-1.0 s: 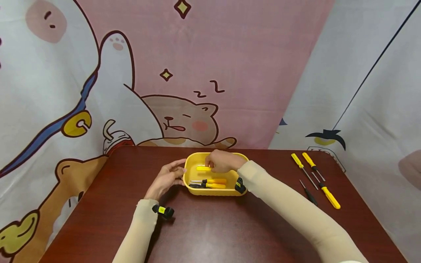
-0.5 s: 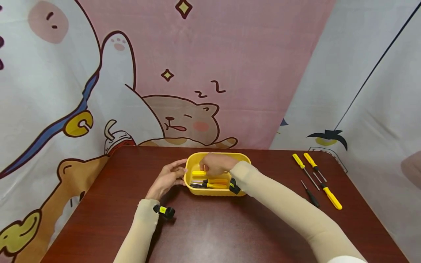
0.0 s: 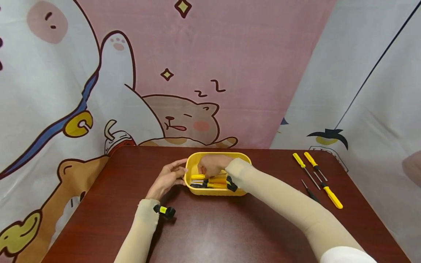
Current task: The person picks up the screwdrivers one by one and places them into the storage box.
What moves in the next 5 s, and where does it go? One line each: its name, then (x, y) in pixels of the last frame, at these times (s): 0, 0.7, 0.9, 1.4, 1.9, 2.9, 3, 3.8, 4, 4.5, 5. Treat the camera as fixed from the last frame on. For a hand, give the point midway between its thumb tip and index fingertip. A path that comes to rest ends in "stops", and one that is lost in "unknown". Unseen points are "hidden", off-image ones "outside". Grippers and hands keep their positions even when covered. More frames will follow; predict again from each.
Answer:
right hand: (209, 178) (207, 177) (207, 178) (206, 177) (207, 177) (209, 176) (210, 174) (211, 161) (213, 159) (222, 152) (238, 147)

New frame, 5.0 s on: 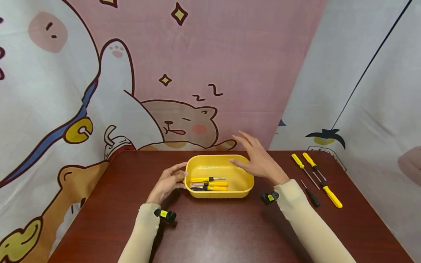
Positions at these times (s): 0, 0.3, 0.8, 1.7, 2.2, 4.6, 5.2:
right hand: (237, 149) (249, 148) (267, 149) (303, 153) (317, 158) unknown

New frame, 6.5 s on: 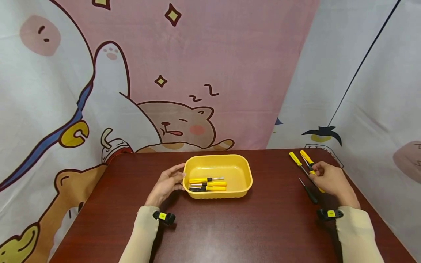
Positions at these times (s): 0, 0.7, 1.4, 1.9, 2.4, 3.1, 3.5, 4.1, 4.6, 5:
yellow screwdriver with black collar: (314, 176) (306, 173) (298, 170) (290, 170) (279, 173) (263, 173) (257, 170) (250, 168) (243, 168) (239, 166)
right hand: (317, 174) (309, 171) (301, 169) (293, 170) (283, 173) (265, 173) (260, 170) (252, 168) (246, 169) (242, 168)

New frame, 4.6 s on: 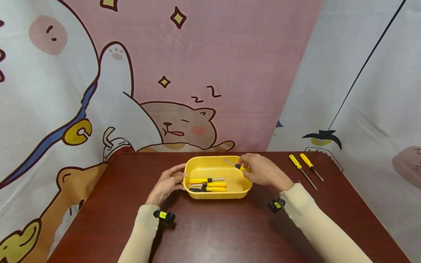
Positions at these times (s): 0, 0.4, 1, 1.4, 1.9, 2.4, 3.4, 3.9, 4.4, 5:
yellow screwdriver with black collar: (243, 169) (240, 167) (232, 166) (227, 166) (220, 167) (214, 168) (209, 174) stops
right hand: (246, 170) (243, 169) (235, 167) (229, 167) (223, 168) (216, 170) (213, 175) stops

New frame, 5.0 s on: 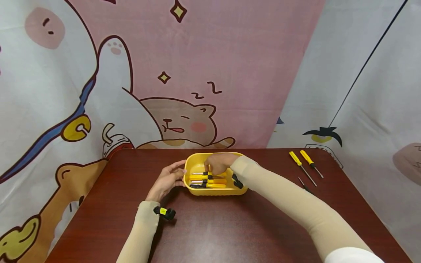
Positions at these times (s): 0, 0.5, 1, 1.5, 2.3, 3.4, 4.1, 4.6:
right hand: (215, 173) (216, 173) (215, 172) (211, 168) (213, 162) (233, 149) (265, 144) (283, 149)

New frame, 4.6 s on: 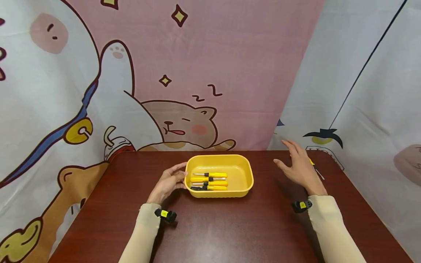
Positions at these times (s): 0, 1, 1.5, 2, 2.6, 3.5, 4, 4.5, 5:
small black screwdriver: (305, 189) (305, 189) (305, 189) (308, 191) (307, 190) (302, 186) (296, 182) (291, 178) (288, 175)
right hand: (284, 151) (303, 170) (310, 180) (312, 191) (313, 193) (307, 188) (300, 184) (294, 181) (291, 177)

